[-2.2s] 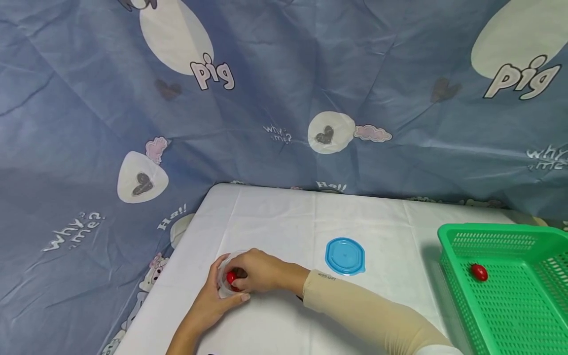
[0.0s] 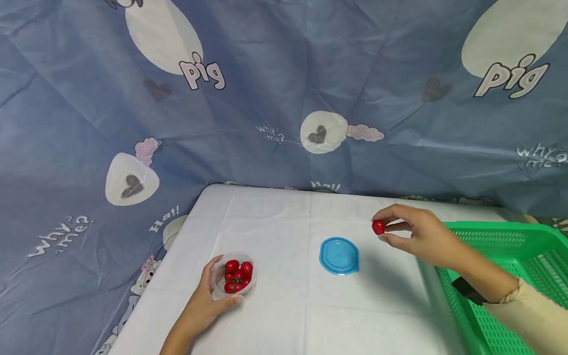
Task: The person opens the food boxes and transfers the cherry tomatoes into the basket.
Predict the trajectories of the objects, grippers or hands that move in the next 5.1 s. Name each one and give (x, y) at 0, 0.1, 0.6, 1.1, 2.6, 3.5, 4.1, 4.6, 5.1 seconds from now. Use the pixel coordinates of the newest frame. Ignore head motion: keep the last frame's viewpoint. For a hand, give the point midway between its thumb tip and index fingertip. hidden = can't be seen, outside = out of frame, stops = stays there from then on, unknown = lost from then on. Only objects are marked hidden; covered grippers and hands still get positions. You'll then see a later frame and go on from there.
red cherry tomato: (378, 227) (390, 226) (438, 234) (481, 245) (480, 272) (487, 276) stops
right hand: (372, 232) (382, 231) (429, 237) (470, 245) (473, 271) (480, 248) (412, 213) (308, 238) (243, 271)

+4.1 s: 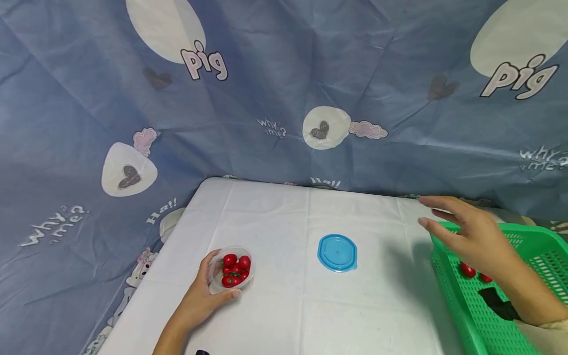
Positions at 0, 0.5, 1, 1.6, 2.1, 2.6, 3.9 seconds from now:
red cherry tomato: (230, 260) (230, 260) (230, 260) (230, 260) (230, 260) (222, 269) (223, 270)
right hand: (414, 212) (309, 235) (242, 266) (226, 269) (223, 270) (222, 274) (220, 273)

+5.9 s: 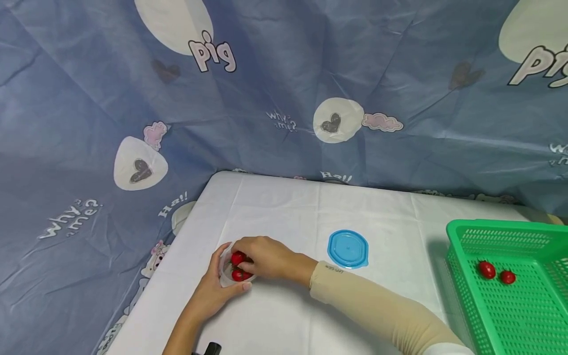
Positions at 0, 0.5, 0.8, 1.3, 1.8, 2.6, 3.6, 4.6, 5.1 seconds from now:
red cherry tomato: (238, 258) (243, 257) (248, 255) (256, 253) (284, 246) (339, 237) (418, 221) (494, 253) (484, 270)
right hand: (230, 261) (234, 259) (239, 258) (248, 255) (274, 249) (331, 241) (407, 227) (479, 253) (470, 270)

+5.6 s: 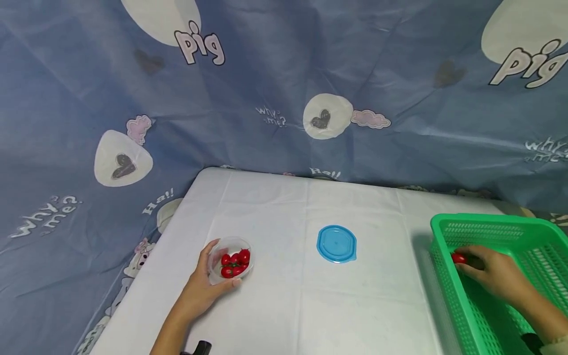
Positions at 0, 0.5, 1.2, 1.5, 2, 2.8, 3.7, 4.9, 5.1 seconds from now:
right hand: (449, 260) (456, 258) (465, 241) (451, 230) (397, 219) (306, 237) (234, 256) (226, 265) (226, 262)

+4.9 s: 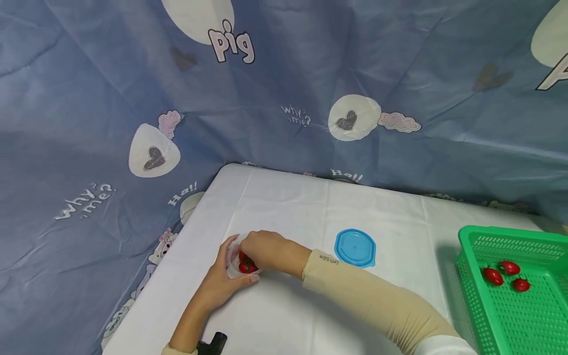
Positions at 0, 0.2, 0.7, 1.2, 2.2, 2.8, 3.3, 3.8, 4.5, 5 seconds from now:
red cherry tomato: hidden hidden hidden hidden (250, 265) (263, 261) (285, 262) (314, 258) (393, 255) (448, 251)
right hand: (245, 261) (245, 258) (235, 252) (225, 272) (242, 273) (255, 263) (277, 264) (304, 260) (378, 256) (433, 251)

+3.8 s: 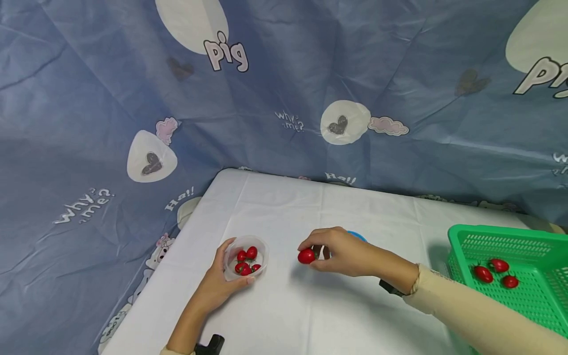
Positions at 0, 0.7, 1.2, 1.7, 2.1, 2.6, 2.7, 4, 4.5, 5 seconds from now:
red cherry tomato: (306, 256) (382, 252) (433, 247) (487, 254) (504, 269) (502, 279) (500, 280) (492, 277) stops
right hand: (298, 260) (370, 255) (422, 248) (474, 256) (491, 269) (491, 281) (489, 282) (488, 261) (425, 237) (364, 235)

